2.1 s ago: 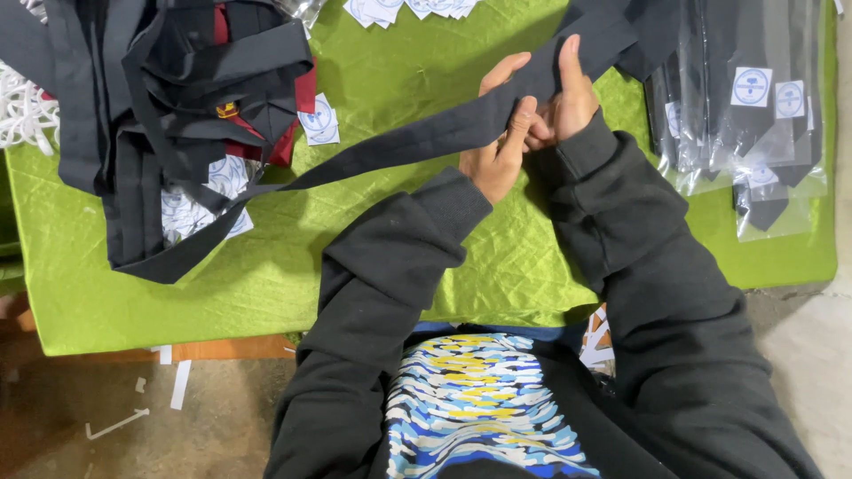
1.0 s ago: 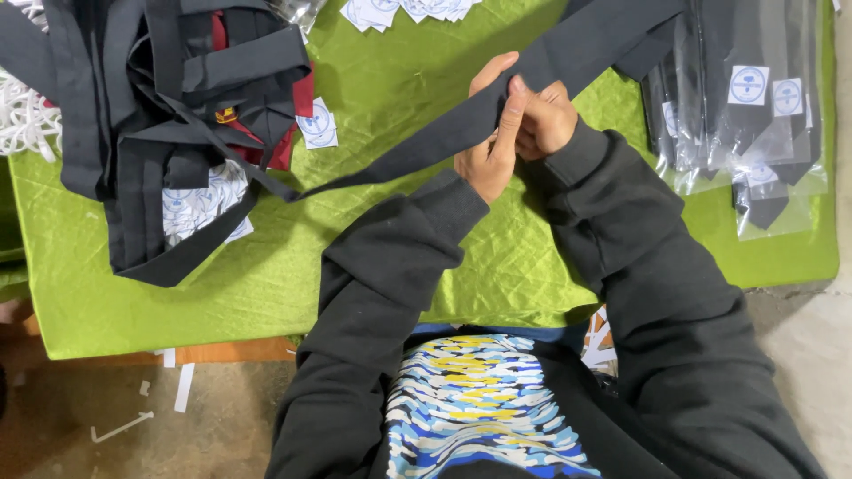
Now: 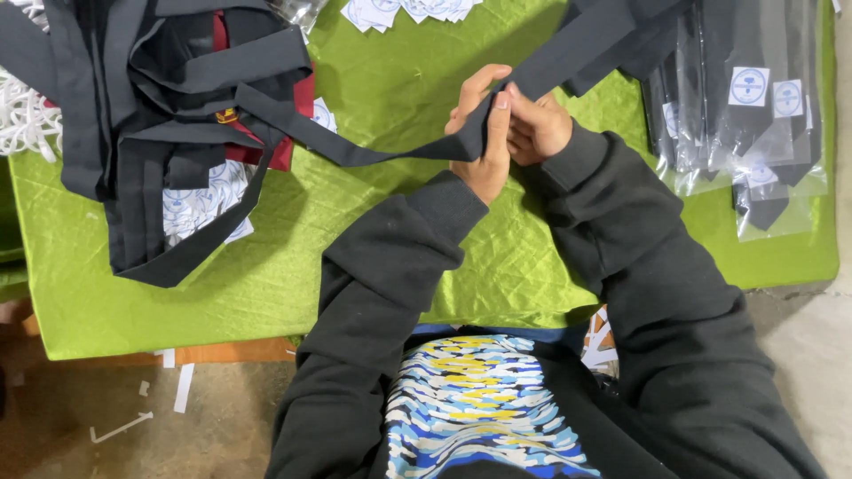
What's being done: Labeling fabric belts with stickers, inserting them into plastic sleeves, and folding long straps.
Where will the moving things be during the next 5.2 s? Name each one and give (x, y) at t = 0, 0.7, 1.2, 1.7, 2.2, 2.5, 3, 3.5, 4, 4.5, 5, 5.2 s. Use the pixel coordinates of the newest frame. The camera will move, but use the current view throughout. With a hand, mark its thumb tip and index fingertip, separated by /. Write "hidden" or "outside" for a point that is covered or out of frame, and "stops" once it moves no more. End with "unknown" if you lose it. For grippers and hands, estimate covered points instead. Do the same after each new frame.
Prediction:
dark gray necktie: (549, 67) (564, 45) (579, 43) (587, 38) (583, 51) (596, 47) (580, 59) (458, 111) (495, 103) (376, 119) (323, 135) (328, 122)
left hand: (504, 96)/(508, 70) (500, 96)/(513, 73) (496, 95)/(508, 72) (491, 94)/(504, 71) (524, 126)/(551, 88) (507, 93)/(507, 101) (506, 112)/(500, 133) (304, 148)/(306, 137) (385, 187)/(385, 143) (168, 182)/(170, 174) (119, 222)/(97, 179) (119, 188)/(97, 148)
right hand: (523, 76)/(482, 103) (532, 71)/(496, 82) (536, 62)/(527, 98) (539, 55)/(501, 97) (522, 128)/(524, 170) (516, 121)/(506, 63) (512, 110)/(509, 123) (544, 49)/(544, 48) (495, 146)/(517, 154) (613, 5)/(619, 9) unknown

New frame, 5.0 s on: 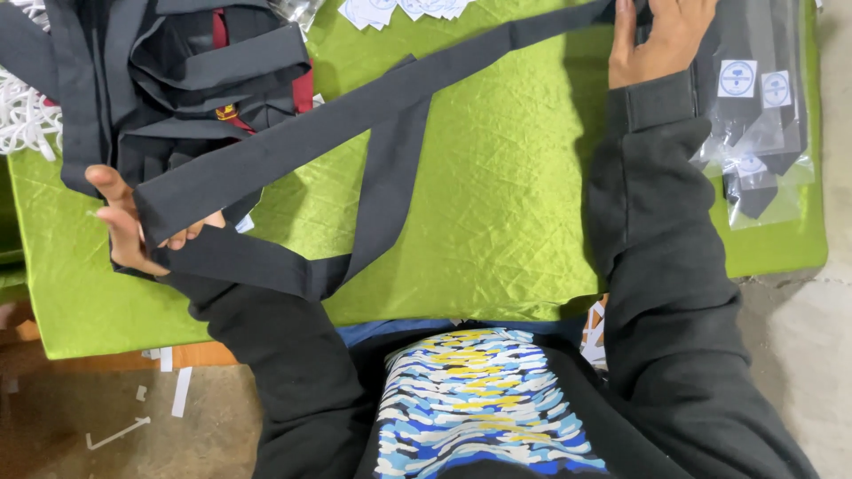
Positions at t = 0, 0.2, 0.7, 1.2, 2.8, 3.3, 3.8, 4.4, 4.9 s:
dark gray necktie: (326, 130) (330, 119) (327, 104) (389, 149) (373, 148) (370, 159) (366, 162) (341, 177) (393, 162)
left hand: (126, 216)/(105, 173) (125, 184)/(104, 144) (200, 173)/(193, 135) (139, 174)/(181, 125) (151, 268)/(158, 261) (143, 277)/(127, 276) (210, 272)/(121, 268) (96, 322)/(79, 290) (195, 273)/(159, 256)

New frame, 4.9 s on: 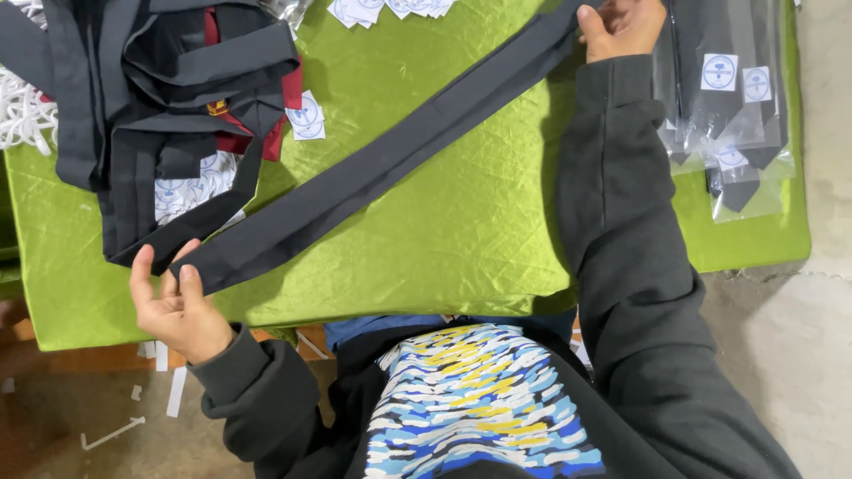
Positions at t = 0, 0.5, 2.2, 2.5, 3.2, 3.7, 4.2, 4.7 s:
dark gray necktie: (379, 160) (379, 161) (369, 163) (369, 160) (367, 158) (360, 166) stops
left hand: (183, 269)/(147, 252) (181, 282)/(151, 276) (506, 134)/(498, 83) (509, 132)/(507, 84) (494, 119)/(493, 74) (478, 108)/(474, 74) (474, 105)/(482, 81) (474, 107)/(478, 97)
right hand: (583, 4)/outside (584, 22)/(591, 23) unknown

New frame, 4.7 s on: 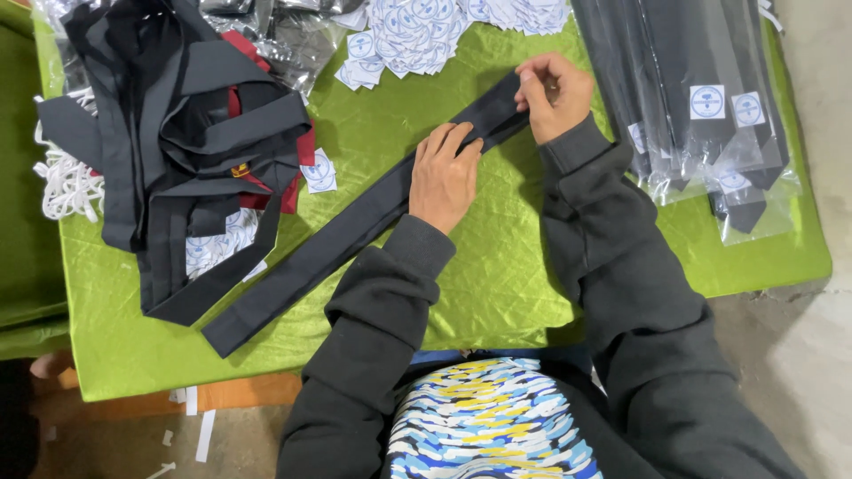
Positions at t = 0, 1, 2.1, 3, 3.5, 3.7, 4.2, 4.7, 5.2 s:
dark gray necktie: (373, 213) (376, 206) (438, 154) (453, 146) (433, 152) (452, 148) (495, 175) (490, 160) (502, 137)
left hand: (474, 153)/(477, 143) (220, 328)/(206, 331) (391, 221)/(381, 199) (366, 226)/(396, 196) (358, 190)/(358, 179) (374, 215)/(364, 192) (459, 158)/(446, 136) (465, 121)/(461, 78) (515, 238)/(508, 209)
right hand: (526, 68)/(519, 72) (482, 113)/(479, 103) (474, 111)/(478, 123) (542, 105)/(513, 99) (499, 116)/(509, 106) (515, 89)/(516, 82) (487, 105)/(499, 45) (474, 105)/(468, 93) (509, 72)/(511, 52)

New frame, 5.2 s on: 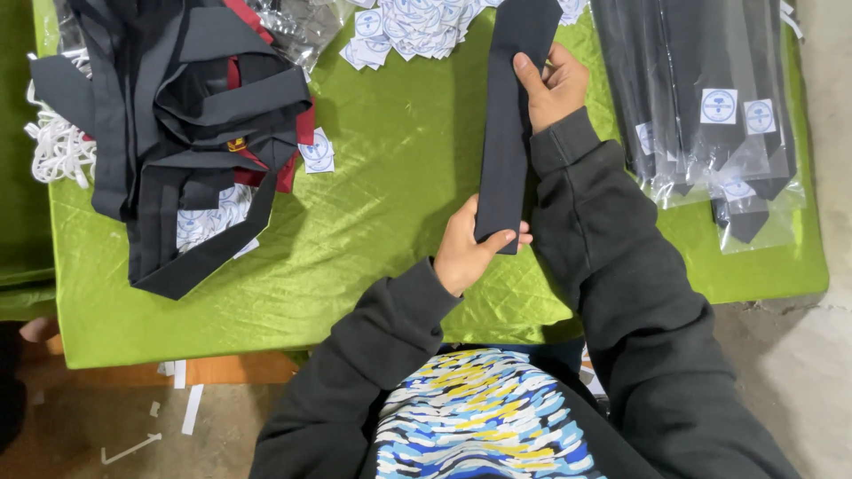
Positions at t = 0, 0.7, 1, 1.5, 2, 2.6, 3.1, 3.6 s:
dark gray necktie: (506, 126) (500, 143) (500, 145) (486, 144) stops
left hand: (513, 230)/(508, 201) (499, 263)/(504, 226) (491, 266)/(496, 239) (434, 172)/(426, 137) (506, 170)/(494, 118) (505, 170)/(511, 129) (323, 164)/(316, 160) (326, 162)/(305, 163)
right hand: (518, 58)/(522, 37) (513, 64)/(506, 45) (516, 61)/(516, 43) (487, 84)/(521, 25) (465, 127)/(450, 97) (525, 66)/(543, 38) (520, 68)/(531, 50) (520, 71)/(530, 53)

